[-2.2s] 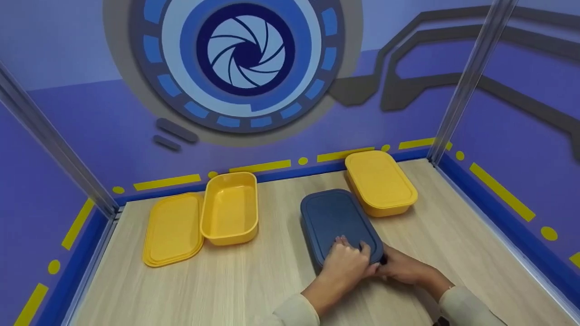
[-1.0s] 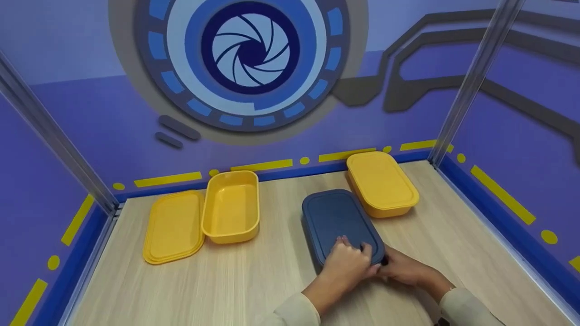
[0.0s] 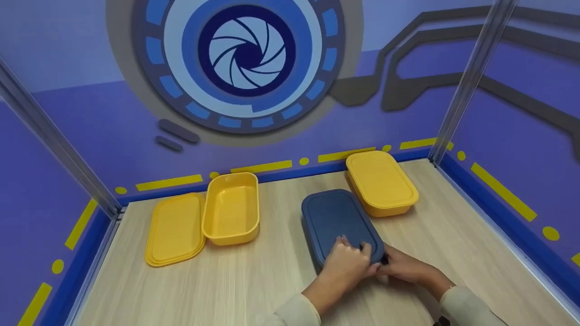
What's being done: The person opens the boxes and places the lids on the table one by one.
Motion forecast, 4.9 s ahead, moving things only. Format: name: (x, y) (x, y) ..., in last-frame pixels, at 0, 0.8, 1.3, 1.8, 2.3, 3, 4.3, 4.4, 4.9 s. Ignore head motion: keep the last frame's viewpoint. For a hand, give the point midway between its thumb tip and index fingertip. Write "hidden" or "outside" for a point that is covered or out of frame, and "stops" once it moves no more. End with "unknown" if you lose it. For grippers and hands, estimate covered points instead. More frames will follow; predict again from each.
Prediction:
dark blue lid: (343, 227) (342, 227) (342, 227) (343, 227) (343, 227) (343, 226) (324, 215) (322, 214) (307, 206)
left hand: (373, 256) (373, 255) (373, 254) (374, 254) (373, 255) (374, 252) (344, 237) (340, 237) (313, 233)

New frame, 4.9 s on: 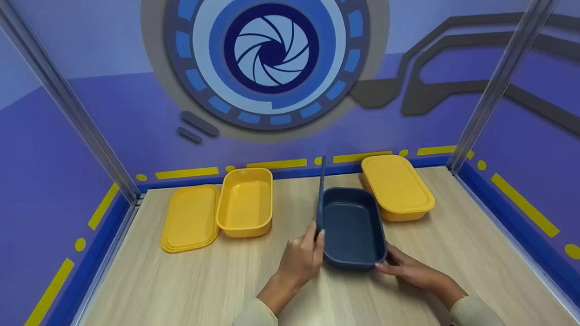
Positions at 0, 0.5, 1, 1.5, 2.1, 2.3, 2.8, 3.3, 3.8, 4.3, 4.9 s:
dark blue lid: (321, 204) (313, 211) (311, 206) (304, 204) (301, 202) (300, 206) (299, 208) stops
left hand: (326, 231) (315, 232) (311, 227) (295, 226) (287, 224) (284, 228) (290, 239) (282, 242) (282, 241) (283, 243) (299, 253)

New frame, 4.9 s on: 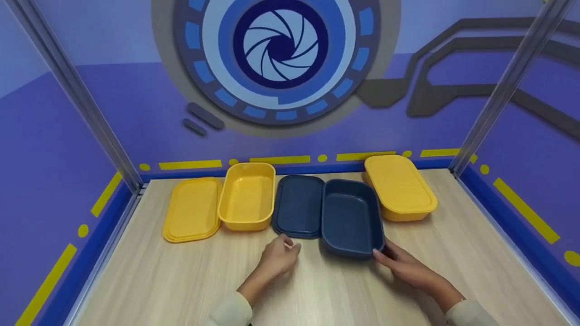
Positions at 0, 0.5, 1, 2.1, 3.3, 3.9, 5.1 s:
dark blue box: (352, 219) (351, 217) (350, 204) (347, 189) stops
yellow box with lid: (401, 187) (401, 187) (401, 187) (401, 187) (399, 187) (407, 198) (416, 219)
left hand: (300, 248) (296, 252) (296, 252) (297, 250) (304, 249) (310, 253) (354, 260)
right hand: (378, 243) (366, 259) (367, 237) (369, 217) (399, 192) (405, 206) (400, 230)

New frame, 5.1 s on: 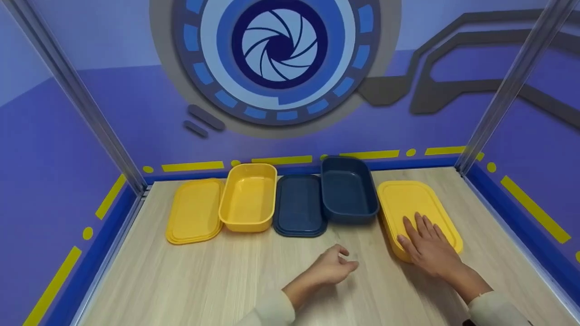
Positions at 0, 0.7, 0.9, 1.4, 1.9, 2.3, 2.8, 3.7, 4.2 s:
left hand: (357, 262) (392, 247) (399, 244) (400, 240) (400, 238) (399, 238) (399, 239) stops

